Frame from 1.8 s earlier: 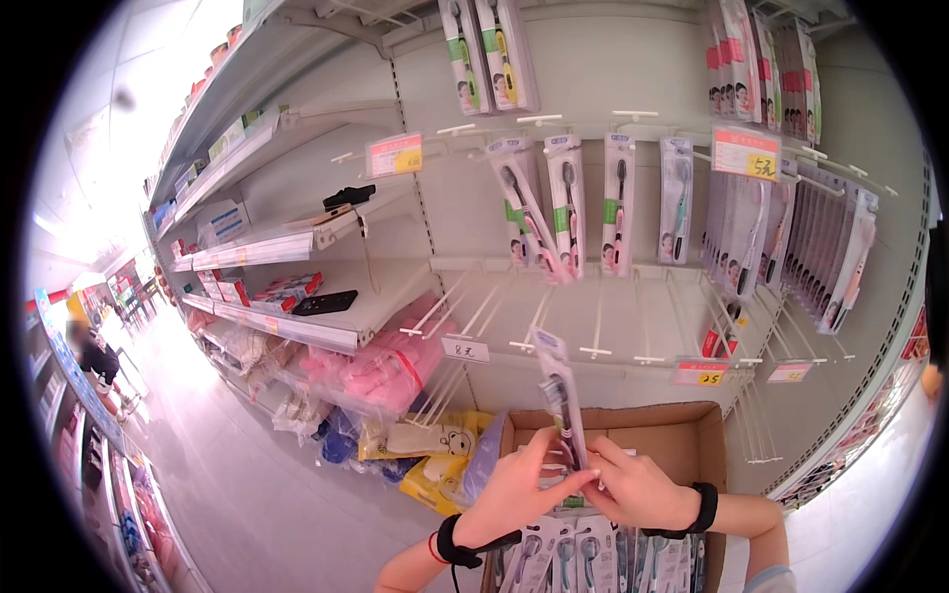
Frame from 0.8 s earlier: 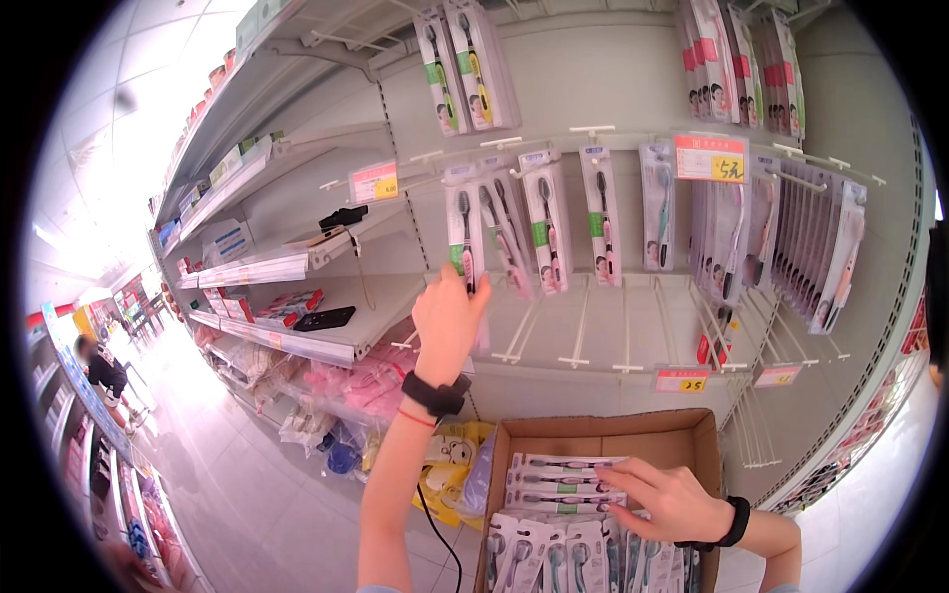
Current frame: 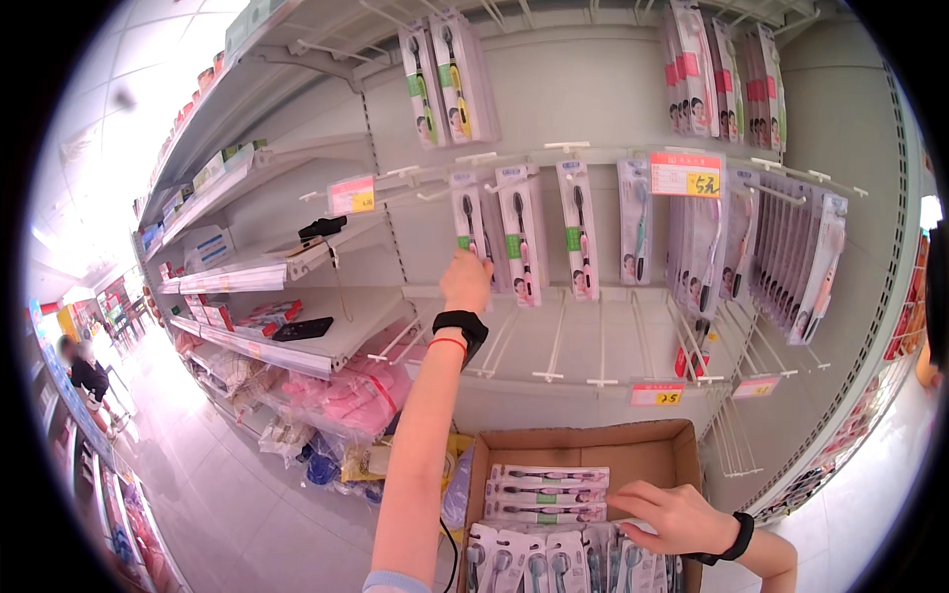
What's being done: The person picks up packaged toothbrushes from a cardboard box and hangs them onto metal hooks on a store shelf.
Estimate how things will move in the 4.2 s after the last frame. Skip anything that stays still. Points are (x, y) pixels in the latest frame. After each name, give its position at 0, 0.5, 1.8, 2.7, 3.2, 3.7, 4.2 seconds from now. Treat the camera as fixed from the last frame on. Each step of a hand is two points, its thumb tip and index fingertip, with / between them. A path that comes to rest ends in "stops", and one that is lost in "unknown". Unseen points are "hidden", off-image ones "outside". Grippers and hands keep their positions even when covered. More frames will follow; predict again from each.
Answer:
pink toothbrush pack with green label: (549, 476) (549, 476) (529, 497) (475, 449) (566, 273) (579, 249) (547, 229)
pink toothbrush pack with green label: (546, 497) (546, 497) (532, 506) (455, 480) (466, 501) (461, 499) (423, 489)
pink toothbrush pack with green label: (544, 516) (544, 516) hidden hidden (464, 510) (458, 506) (431, 505)
left hand: (489, 262)/(461, 261) (488, 389)/(479, 366) (488, 526)/(497, 521) (486, 475)/(490, 455) (457, 468)/(490, 471) (461, 478)/(493, 479) (428, 477)/(466, 460)
right hand: (627, 526)/(616, 502) (615, 516)/(605, 497) (584, 511)/(577, 495) (522, 503)/(527, 489) (594, 347)/(614, 282) (601, 307)/(621, 249) (541, 391)/(547, 339)

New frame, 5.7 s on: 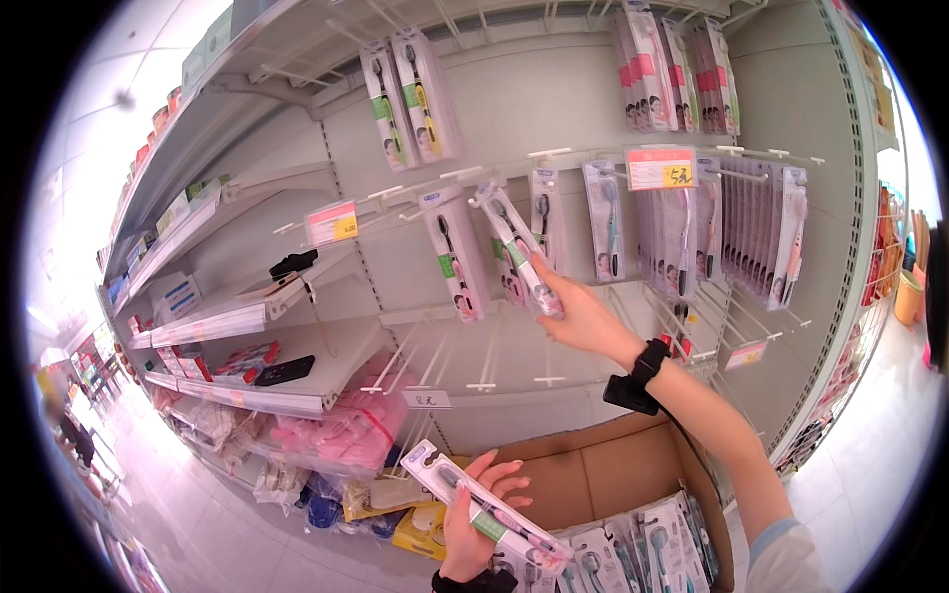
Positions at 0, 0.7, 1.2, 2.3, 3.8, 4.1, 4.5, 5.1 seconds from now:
pink toothbrush pack with green label: (486, 508) (508, 499) (471, 404) (514, 246) (500, 255) stops
black toothbrush pack with white back: hidden hidden hidden hidden (667, 533) (675, 534) (692, 508) (576, 527)
left hand: (458, 482)/(490, 454) (474, 472)/(516, 449) (486, 466)/(487, 406) (515, 492)/(530, 474) (539, 566)/(536, 537) (506, 574)/(505, 553) outside/(550, 588) outside/(585, 575)
right hand: (547, 318)/(535, 255) (546, 338)/(538, 278) (566, 448)/(549, 408) (548, 303)/(537, 252) (664, 538)/(666, 500) (675, 552)/(678, 511) (704, 518)/(699, 473) (596, 510)/(579, 476)

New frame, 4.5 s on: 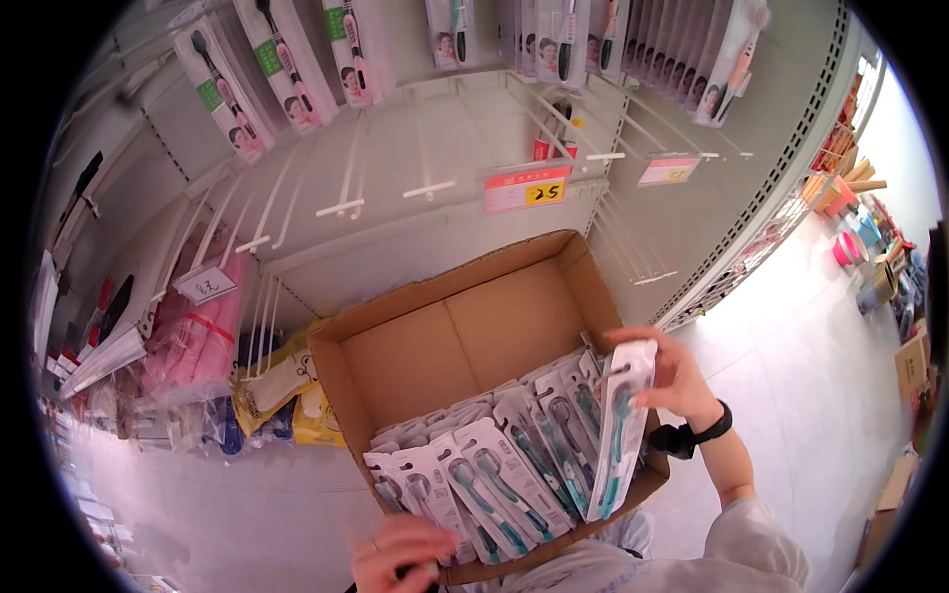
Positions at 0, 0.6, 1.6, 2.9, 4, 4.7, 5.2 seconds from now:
black toothbrush pack with white back: (621, 430) (444, 489) (244, 459) (246, 225) (250, 210) stops
black toothbrush pack with white back: hidden (397, 523) (387, 432) (551, 317) (350, 492) (247, 411) (234, 299)
left hand: (441, 543)/(437, 519) (494, 527)/(483, 476) (324, 457)/(334, 432) (292, 258)/(270, 261) (423, 489)/(361, 426) (293, 389)/(248, 380) (282, 291)/(236, 298)
right hand: (628, 406)/(613, 337) (457, 430)/(425, 363) (512, 470)/(472, 428) (593, 402)/(578, 387) (491, 486)/(468, 450) (511, 488)/(489, 435) (516, 477)/(494, 426)

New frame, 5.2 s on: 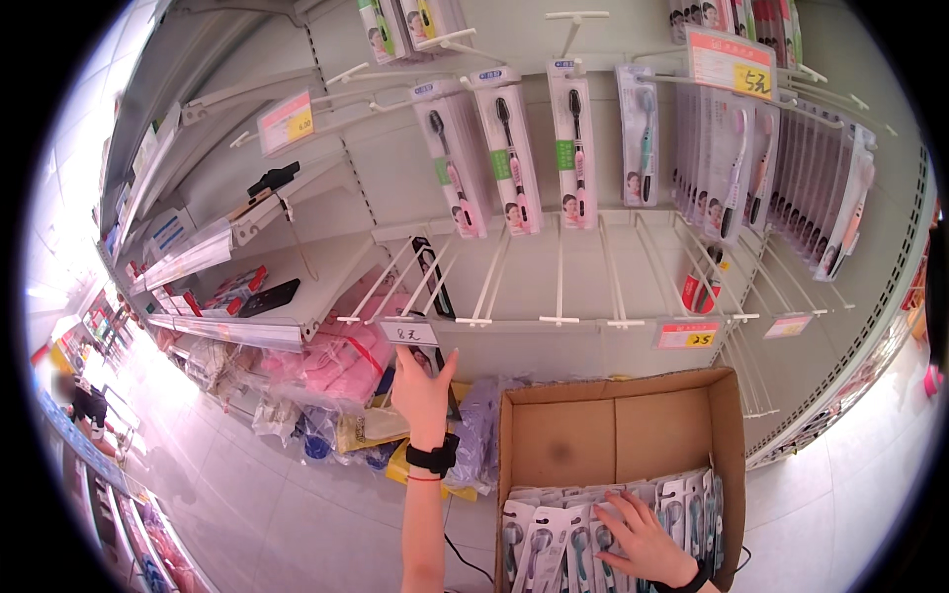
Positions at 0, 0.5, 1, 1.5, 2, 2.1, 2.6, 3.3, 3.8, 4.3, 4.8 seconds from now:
black toothbrush pack with white back: (424, 353) (455, 301) (464, 279) (473, 277) stops
black toothbrush pack with white back: hidden hidden hidden (616, 555) (616, 555) (616, 555) (616, 555) (631, 560) (647, 558) (687, 545) (605, 517)
left hand: (452, 356)/(407, 347) (474, 302)/(431, 290) (483, 283)/(432, 268) (493, 443)/(490, 419) (535, 547)/(544, 515) (539, 552)/(548, 521) (538, 552)/(547, 518) (608, 584)/(607, 517) (620, 591)/(631, 531) outside/(642, 544) (586, 560)/(590, 533)
right hand: (598, 557)/(599, 511) (608, 545)/(606, 501) (603, 543)/(611, 494) (612, 546)/(624, 489) (608, 555)/(613, 509) (609, 559)/(613, 514) (618, 541)/(631, 498) (625, 564)/(639, 514) (642, 555)/(654, 517) (717, 542)/(713, 482) (621, 539)/(627, 472)

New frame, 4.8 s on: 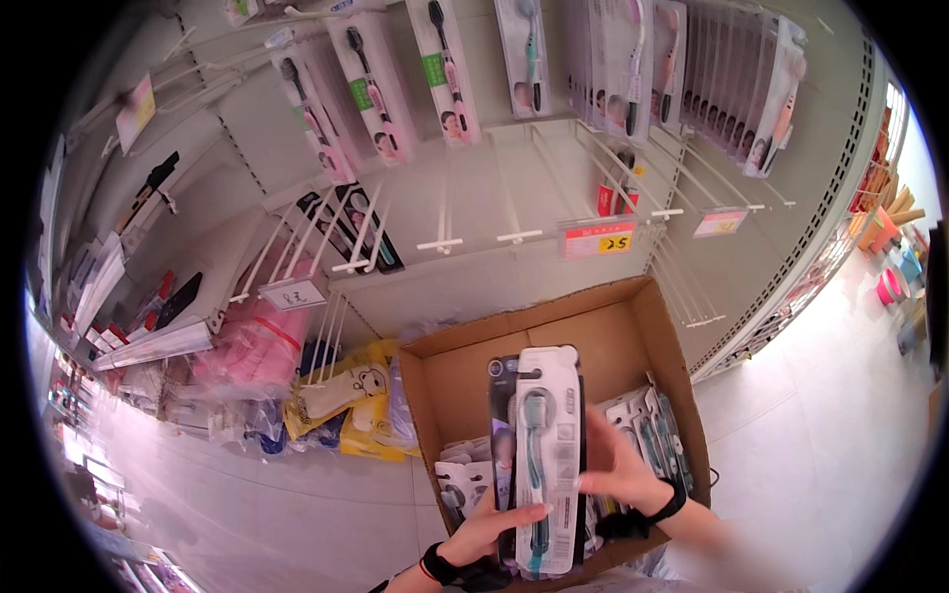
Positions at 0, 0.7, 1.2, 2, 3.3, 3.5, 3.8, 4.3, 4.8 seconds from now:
black toothbrush pack with white back: (504, 452) (461, 419) (364, 348) (395, 239) (407, 214) stops
black toothbrush pack with white back: hidden hidden hidden hidden (502, 496) (496, 490) (397, 467) (299, 361) (298, 347)
black toothbrush pack with white back: (547, 460) (599, 417) (622, 430) (639, 412) (548, 467) (553, 463) (572, 446) (604, 430) (592, 422)
left hand: (542, 508)/(543, 475) (476, 458)/(471, 442) (379, 355)/(394, 370) (398, 246)/(400, 253) (537, 529)/(538, 480) (522, 516)/(526, 484) (398, 473)/(419, 455) (285, 360)/(302, 354) (287, 343)/(307, 341)
right hand: (570, 483)/(562, 405) (578, 463)/(572, 442) (599, 483)/(608, 448) (611, 474)/(619, 442) (568, 517)/(535, 483) (557, 507)/(538, 476) (564, 487)/(547, 478) (598, 466)/(581, 463) (589, 466)/(575, 462)

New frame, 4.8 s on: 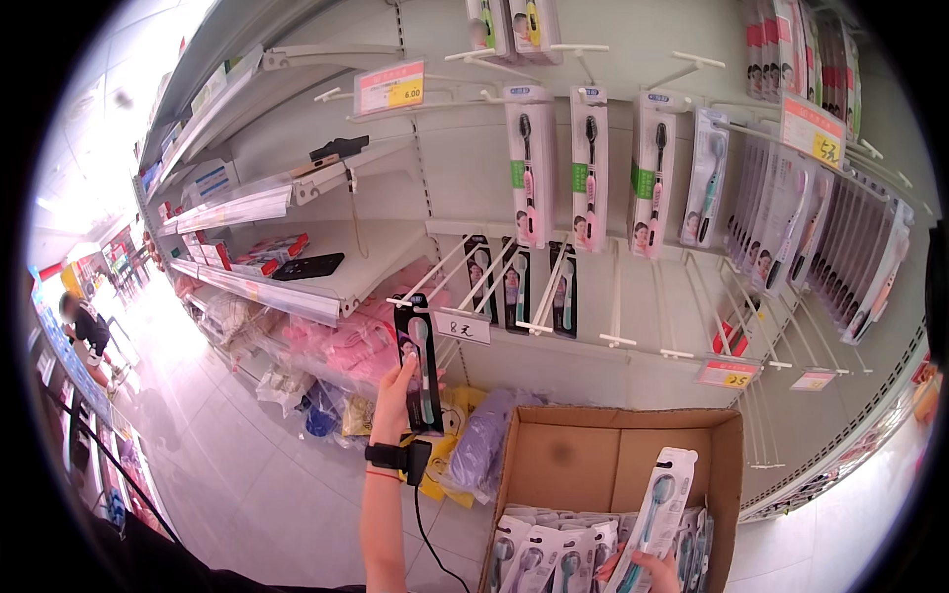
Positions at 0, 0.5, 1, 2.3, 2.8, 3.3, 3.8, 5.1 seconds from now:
black toothbrush pack with white back: (418, 365) (432, 356) (476, 282) stops
black toothbrush pack with white back: hidden hidden hidden (573, 568) (460, 469) (472, 393) (483, 342) (528, 298)
black toothbrush pack with white back: (654, 522) (653, 525) (674, 505) (585, 563) (628, 551) (645, 535) (644, 527) (574, 546)
left hand: (409, 357)/(427, 363) (423, 348)/(437, 353) (471, 313)/(469, 312) (560, 589)/(576, 572) (437, 444)/(457, 440) (455, 362)/(475, 369) (474, 318)/(484, 329) (559, 580)/(560, 567)
right hand: (633, 559)/(619, 553) (631, 559)/(615, 557) (646, 551)/(644, 542) outside/(557, 579) (607, 583)/(595, 568) (621, 576)/(609, 573) (627, 572)/(609, 567) (572, 588)/(600, 556)

